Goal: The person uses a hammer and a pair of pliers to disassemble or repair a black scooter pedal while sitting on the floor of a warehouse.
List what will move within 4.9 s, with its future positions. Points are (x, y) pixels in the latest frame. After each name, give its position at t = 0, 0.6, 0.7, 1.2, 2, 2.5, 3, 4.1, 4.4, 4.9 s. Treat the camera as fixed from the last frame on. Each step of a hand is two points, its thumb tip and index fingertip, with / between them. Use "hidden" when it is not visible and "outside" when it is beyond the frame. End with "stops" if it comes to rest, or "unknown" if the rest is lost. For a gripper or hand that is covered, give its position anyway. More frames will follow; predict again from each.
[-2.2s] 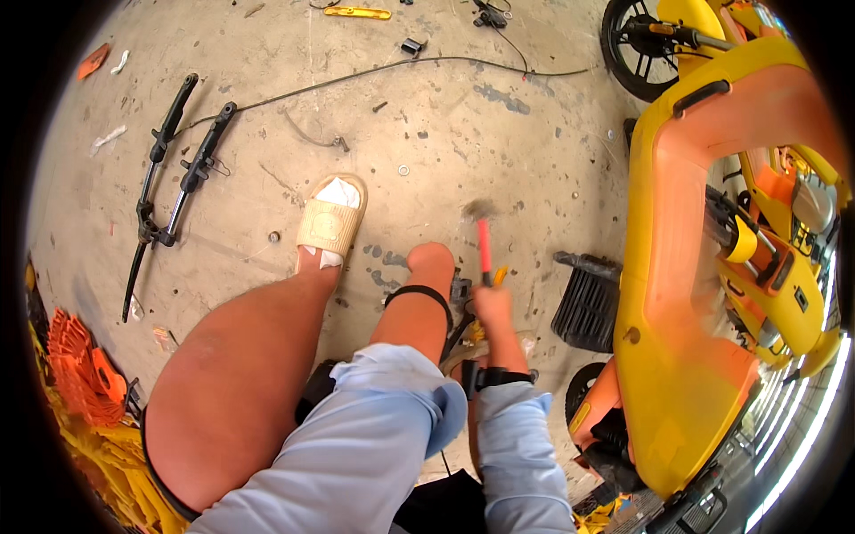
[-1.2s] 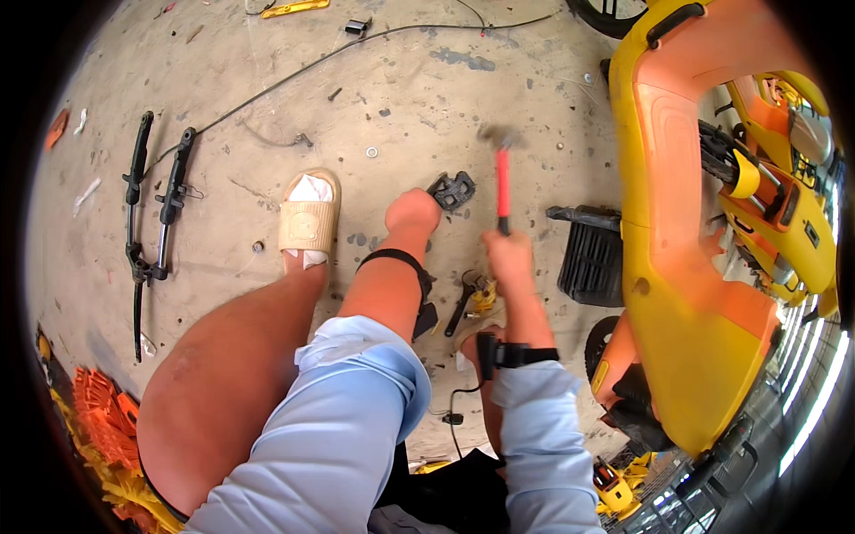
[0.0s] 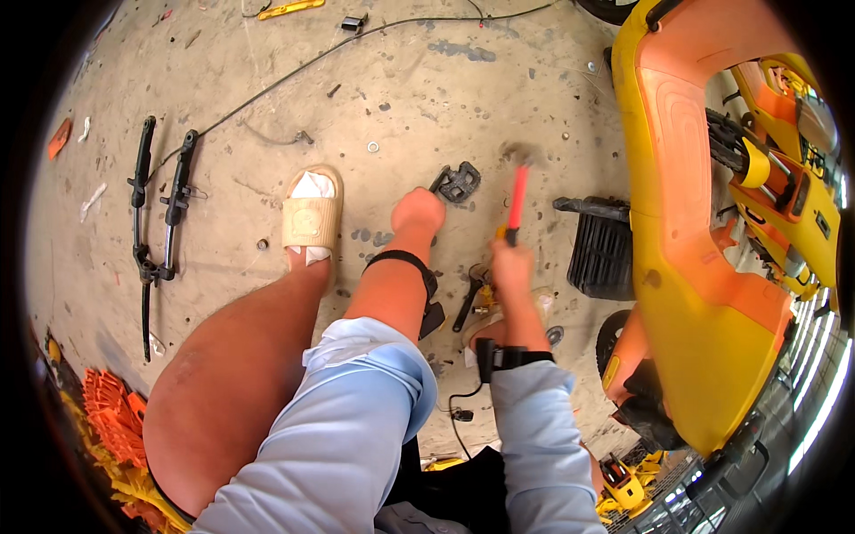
claw hammer with red and black handle: (516, 211) (500, 220) (524, 212) (508, 221) (581, 174) (531, 218) (528, 220) (531, 233) (745, 142) (614, 156)
black pedal with crank arm: (457, 183) (456, 172) (457, 173) (475, 170) (455, 176) (466, 183) (474, 177) (471, 185) (462, 192) (458, 219)
left hand: (431, 202)/(427, 206) (434, 197)/(430, 200) (434, 196)/(429, 200) (440, 192)/(438, 194) (432, 191)/(431, 194) (436, 186)/(434, 189) (446, 196)/(443, 201) (451, 205)/(448, 208) (434, 208)/(432, 212) (436, 223)/(431, 226)
right hand: (496, 240)/(497, 252) (489, 251)/(489, 258) (501, 240)/(501, 249) (505, 240)/(508, 245) (544, 201)/(544, 219) (508, 232)/(538, 214) (553, 231)/(543, 243) (574, 214)/(569, 220) (670, 159)/(669, 197) (577, 190)/(579, 212)

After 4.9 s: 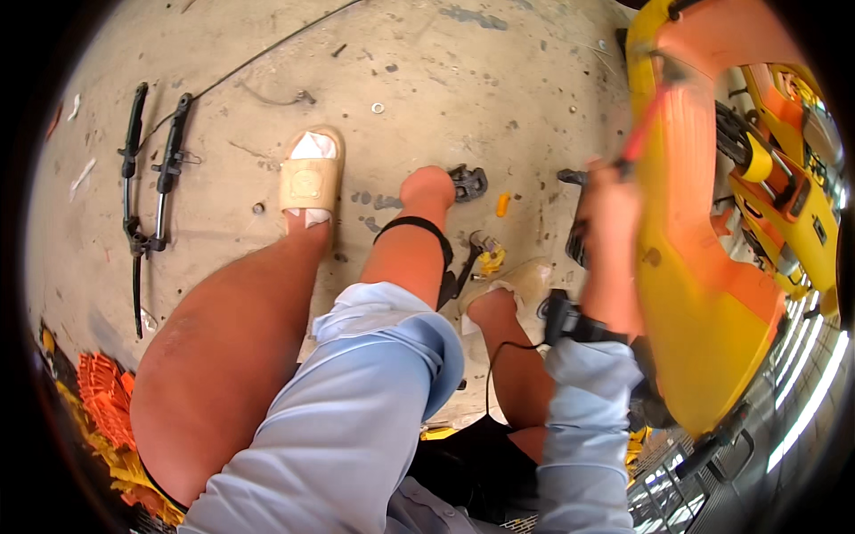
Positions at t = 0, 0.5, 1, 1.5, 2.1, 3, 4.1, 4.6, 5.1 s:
claw hammer with red and black handle: (637, 138) (807, 273) (590, 154) (542, 188) (547, 165) (543, 197) (497, 189) (496, 210) (494, 189)
black pedal with crank arm: (468, 183) (474, 137) (473, 139) (482, 135) (483, 133) (476, 134) (462, 142) stops
left hand: (446, 186)/(439, 189) (450, 151)/(443, 155) (450, 156)/(444, 159) (460, 150)/(456, 156) (460, 147)/(457, 151) (456, 148)/(445, 160) (442, 160)/(431, 170) (444, 160)/(433, 170) (453, 165)/(440, 169)
right hand: (597, 166)/(597, 188) (799, 225)/(763, 238) (559, 174)/(558, 190) (531, 207)/(527, 221) (535, 192)/(537, 196) (513, 220)/(514, 233) (470, 213)/(470, 229) (473, 232)/(473, 243) (477, 219)/(483, 233)

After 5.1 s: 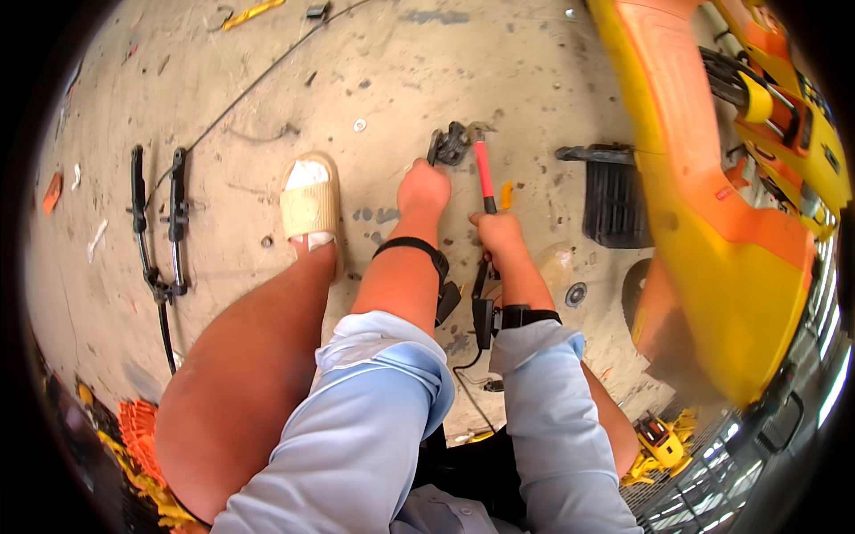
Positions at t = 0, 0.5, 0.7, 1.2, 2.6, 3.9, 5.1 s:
claw hammer with red and black handle: (485, 183) (806, 268) (786, 310) (800, 368) (767, 229) (767, 288) (783, 288)
black pedal with crank arm: (450, 144) (635, 42) (786, 169) (752, 380) (732, 228) (715, 194) (719, 329)
left hand: (440, 169)/(430, 176) (592, 77)/(556, 86) (741, 203)/(680, 195) (625, 443)/(592, 429) (672, 311)/(619, 290) (651, 253)/(614, 229) (624, 393)/(622, 376)
right hand: (475, 216)/(484, 229) (766, 295)/(743, 286) (765, 344)/(757, 270) (768, 430)/(784, 342) (768, 250)/(732, 196) (760, 318)/(733, 261) (729, 380)/(720, 283)

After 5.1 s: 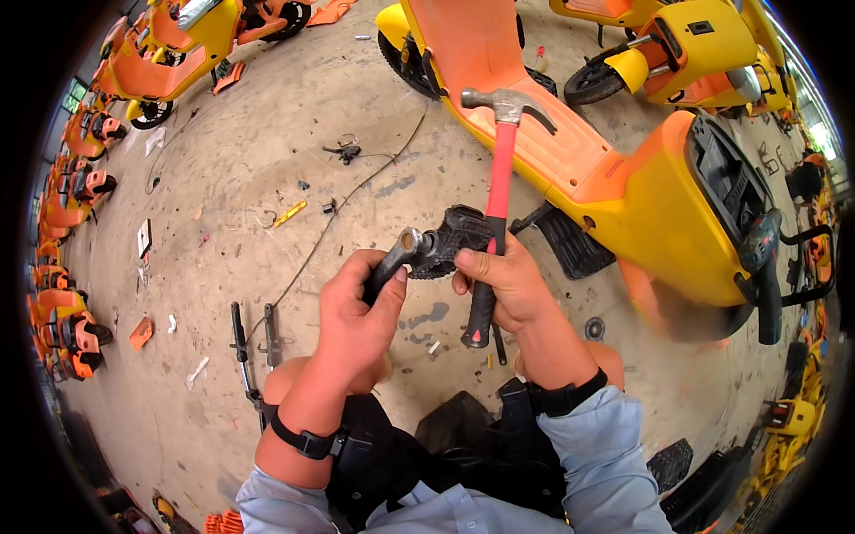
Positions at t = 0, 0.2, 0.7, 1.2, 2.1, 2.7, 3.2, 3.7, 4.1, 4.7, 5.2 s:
claw hammer with red and black handle: (498, 200) (529, 197) (571, 211) (580, 205) (561, 218) (560, 226) (573, 234) (571, 229) (562, 222) (548, 214) (542, 215)
black pedal with crank arm: (446, 244) (457, 248) (469, 247) (474, 244) (441, 255) (436, 264) (443, 279) (446, 275) (446, 273) (445, 266) (446, 260)
left hand: (400, 276)/(394, 271) (407, 279)/(399, 274) (423, 288)/(413, 279) (426, 284)/(416, 278) (418, 278)/(435, 295) (429, 283)/(438, 302) (438, 302)/(442, 325) (435, 296)/(444, 315) (436, 292)/(444, 312) stops
right hand: (455, 254)/(454, 232) (469, 264)/(471, 229) (486, 268)/(481, 226) (484, 275)/(489, 226) (462, 291)/(466, 237) (460, 294)/(461, 248) (467, 299)/(464, 256) (468, 293)/(465, 252) (466, 291)/(461, 249) (464, 287)/(457, 242) (463, 279)/(455, 237)

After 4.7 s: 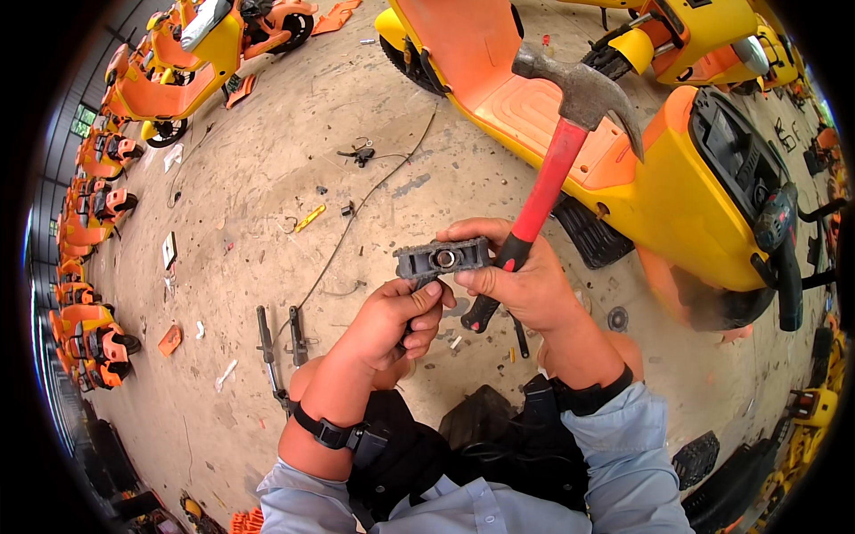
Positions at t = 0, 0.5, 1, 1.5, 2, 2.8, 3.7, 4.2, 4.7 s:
claw hammer with red and black handle: (540, 200) (534, 201) (535, 202) (541, 201) (560, 205) (576, 213) (520, 203) (511, 227) (507, 228)
black pedal with crank arm: (442, 259) (443, 253) (444, 252) (444, 260) (447, 262) (446, 266) (438, 236) (447, 242) (446, 243)
left hand: (436, 282)/(447, 302) (436, 279)/(447, 298) (437, 278)/(448, 298) (437, 281)/(448, 302) (432, 276)/(448, 297) (433, 281)/(447, 295) (414, 266)/(406, 256) (419, 275)/(400, 262) (423, 280)/(404, 265)
right hand: (458, 278)/(450, 234) (457, 270)/(450, 229) (457, 270)/(449, 230) (460, 277)/(452, 233) (467, 286)/(460, 239) (470, 287)/(461, 239) (480, 239)/(469, 208) (484, 227)/(453, 220) (482, 227)/(449, 226)

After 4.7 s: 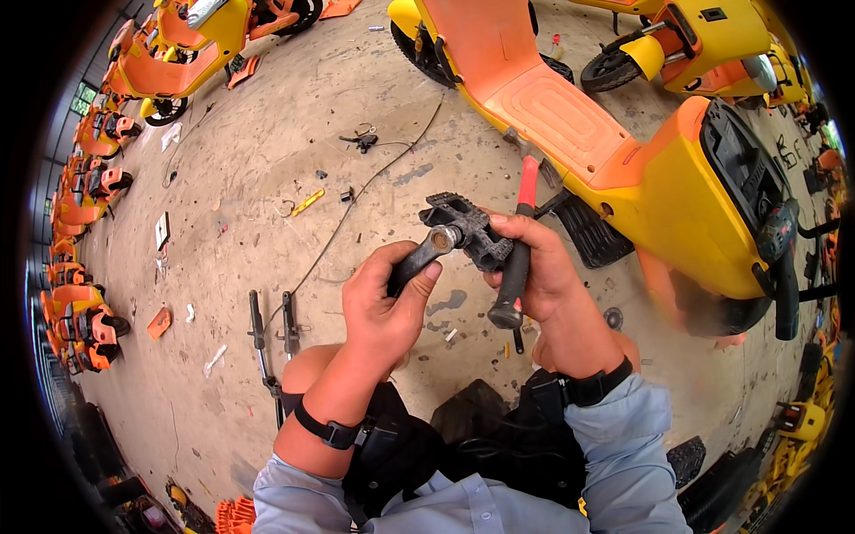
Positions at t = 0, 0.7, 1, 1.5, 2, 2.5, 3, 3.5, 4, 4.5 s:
claw hammer with red and black handle: (522, 220) (519, 216) (526, 217) (526, 219) (532, 220) (538, 210) (541, 213) (530, 215) (524, 213) (522, 212)
left hand: (433, 269)/(414, 253) (439, 269)/(425, 248) (445, 269)/(426, 248) (442, 264)/(427, 247) (449, 269)/(433, 257) (447, 264)/(428, 264) (439, 258)/(423, 254) (440, 260)/(421, 251) (442, 255)/(424, 250) (445, 254)/(424, 248)
right hand: (499, 218)/(463, 215) (504, 216)/(487, 243) (505, 217)/(489, 238) (508, 214)/(488, 236) (509, 218)/(484, 229) (503, 219)/(478, 218) (502, 217)/(476, 206) (507, 211)/(470, 206) (507, 204)/(473, 209) (502, 210)/(473, 218)

